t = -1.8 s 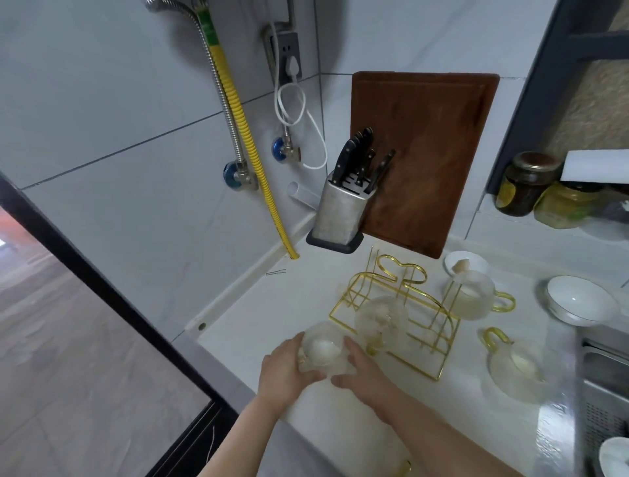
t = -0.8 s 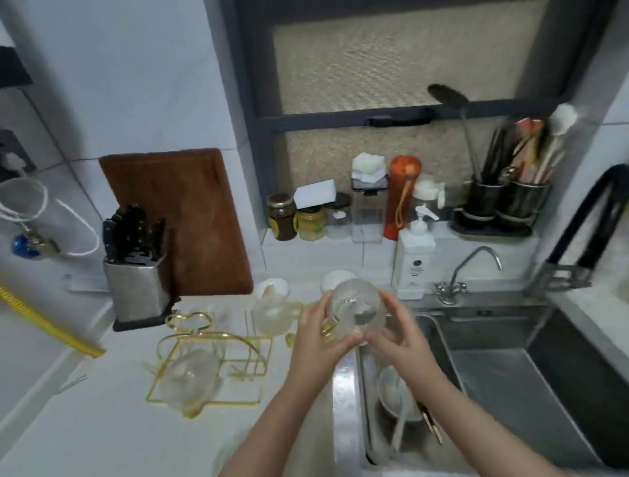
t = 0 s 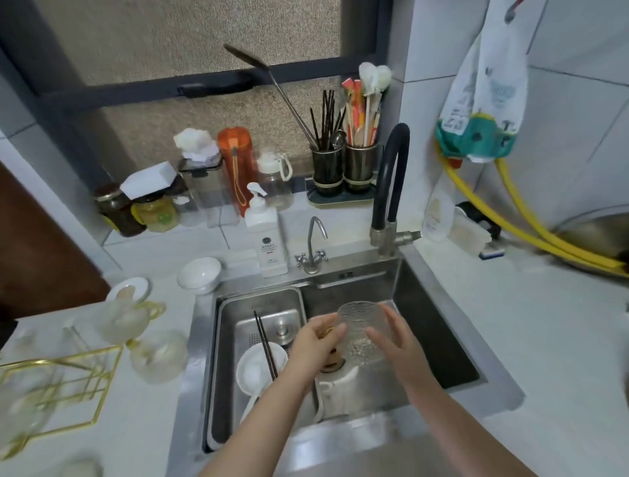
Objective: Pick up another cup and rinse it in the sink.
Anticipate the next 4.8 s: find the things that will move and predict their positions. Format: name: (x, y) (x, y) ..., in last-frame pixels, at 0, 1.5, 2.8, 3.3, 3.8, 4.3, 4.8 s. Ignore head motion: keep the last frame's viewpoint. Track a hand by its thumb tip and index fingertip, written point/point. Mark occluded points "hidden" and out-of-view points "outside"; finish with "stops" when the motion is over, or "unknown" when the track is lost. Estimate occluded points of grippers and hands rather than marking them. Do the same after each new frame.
textured glass cup with gold handle: (361, 331) (369, 322) (383, 267) (380, 268) (377, 267) (377, 270) (359, 290)
left hand: (346, 327)/(341, 316) (347, 287)/(345, 311) (369, 281)/(374, 279) (367, 282)/(370, 281) (363, 279)/(366, 278) (361, 281)/(367, 280) (337, 276)/(342, 289)
right hand: (360, 329)/(375, 303) (371, 294)/(380, 319) (422, 235)/(419, 240) (424, 236)/(420, 240) (423, 237)/(419, 242) (412, 249)/(409, 254) (368, 276)/(364, 274)

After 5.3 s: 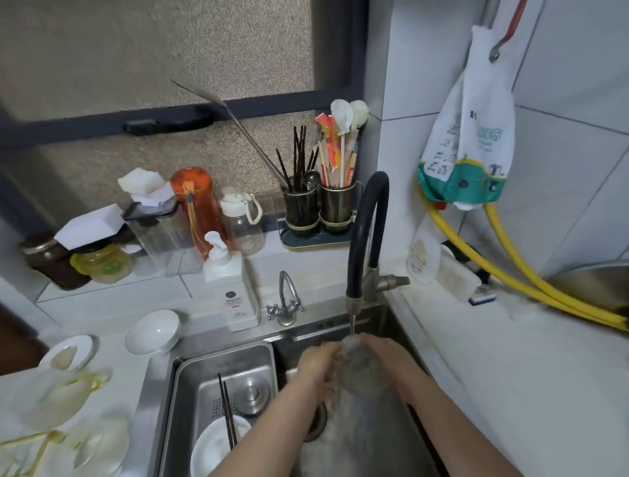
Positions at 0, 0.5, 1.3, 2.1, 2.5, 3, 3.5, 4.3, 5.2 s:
textured glass cup with gold handle: (355, 364) (371, 352) (337, 355) (356, 350) (336, 358) (371, 357) (345, 350) (337, 355) (342, 353)
left hand: (344, 343)/(343, 355) (370, 335)/(373, 327) (327, 354)/(318, 343) (345, 346)/(337, 335) (318, 344)/(328, 349) (375, 340)/(372, 327) (337, 328)/(335, 327) (343, 343)/(329, 323) (332, 316)/(332, 321)
right hand: (357, 333)/(358, 345) (373, 340)/(363, 341) (324, 344)/(336, 327) (344, 347)/(352, 333) (319, 340)/(326, 335) (375, 323)/(363, 344) (345, 335)/(347, 332) (348, 341)/(344, 336) (343, 353)/(336, 351)

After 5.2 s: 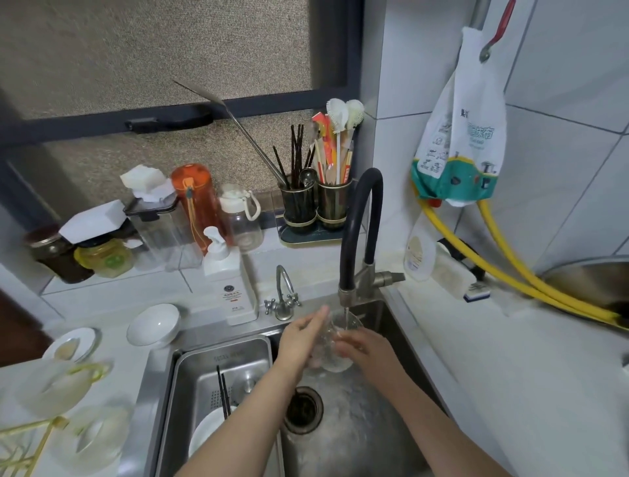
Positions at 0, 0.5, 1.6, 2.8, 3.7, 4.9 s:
textured glass cup with gold handle: (336, 343) (333, 345) (367, 340) (340, 342) (334, 339) (354, 325)
left hand: (327, 307)/(327, 313) (313, 321)/(317, 336) (368, 318)/(347, 320) (328, 346)/(320, 355) (328, 341)/(323, 346) (354, 338)/(361, 339)
right hand: (336, 343)/(331, 341) (339, 320)/(337, 315) (379, 325)/(367, 338) (334, 366)/(343, 327) (343, 320)/(339, 313) (377, 312)/(368, 306)

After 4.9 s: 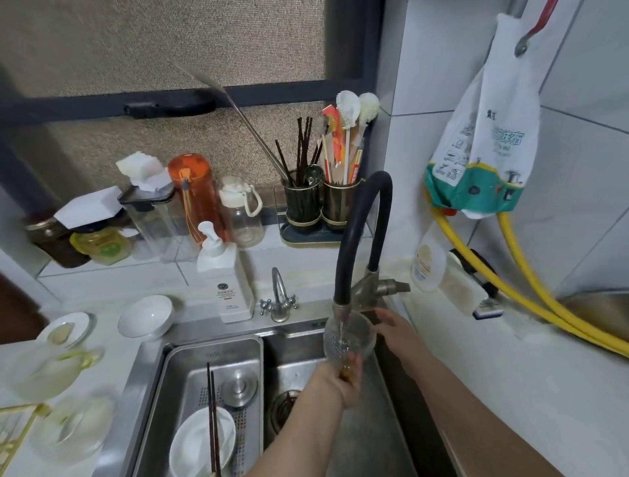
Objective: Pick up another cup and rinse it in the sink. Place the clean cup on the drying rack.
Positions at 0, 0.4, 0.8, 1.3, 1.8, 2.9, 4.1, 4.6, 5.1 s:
textured glass cup with gold handle: (349, 339) (353, 357) (356, 346) (347, 345) (342, 351) (315, 378) (303, 408) (293, 437) (262, 462)
left hand: (348, 352)/(355, 356) (346, 336)/(342, 351) (340, 344)/(340, 351) (330, 345)/(332, 352) (328, 359)/(329, 360) (290, 415)/(291, 409) unknown
right hand: (376, 327)/(366, 318) (391, 312)/(398, 297) (388, 296)/(404, 284) (388, 296)/(407, 283) (349, 316)/(339, 330) (309, 392)/(336, 353) (294, 423)/(331, 383) (279, 455)/(320, 398) outside/(291, 412)

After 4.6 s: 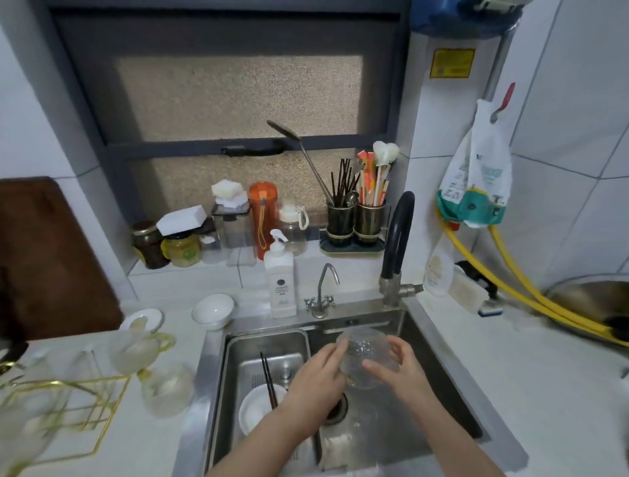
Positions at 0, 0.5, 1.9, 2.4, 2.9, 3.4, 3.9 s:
textured glass cup with gold handle: (366, 356) (349, 360) (55, 371) outside outside (16, 434) (14, 442)
right hand: (360, 362)/(380, 334) (345, 374)/(363, 339) outside outside outside outside outside

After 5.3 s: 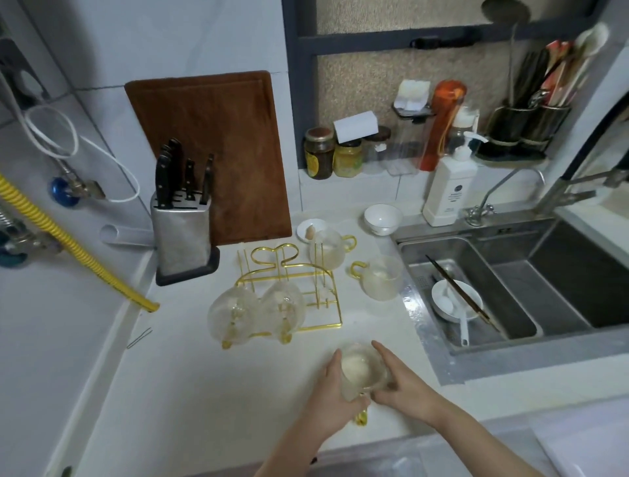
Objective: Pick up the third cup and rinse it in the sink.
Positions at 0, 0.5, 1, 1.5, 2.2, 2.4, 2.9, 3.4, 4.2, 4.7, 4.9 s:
textured glass cup with gold handle: (361, 371) (390, 344) (539, 311) outside (616, 231) (617, 223) (599, 217) stops
left hand: (374, 397)/(339, 348) (400, 370)/(364, 316) (568, 343)/(521, 288) outside/(626, 254) (616, 237)/(584, 212) (610, 224)/(610, 207) (598, 215)/(577, 205) (593, 209)/(569, 201) stops
right hand: (370, 395)/(370, 341) (391, 366)/(400, 319) (541, 332)/(551, 291) outside outside/(628, 217) (628, 223)/(620, 211) (609, 211)/(602, 198) (593, 209)/(584, 190) (582, 209)/(588, 192) stops

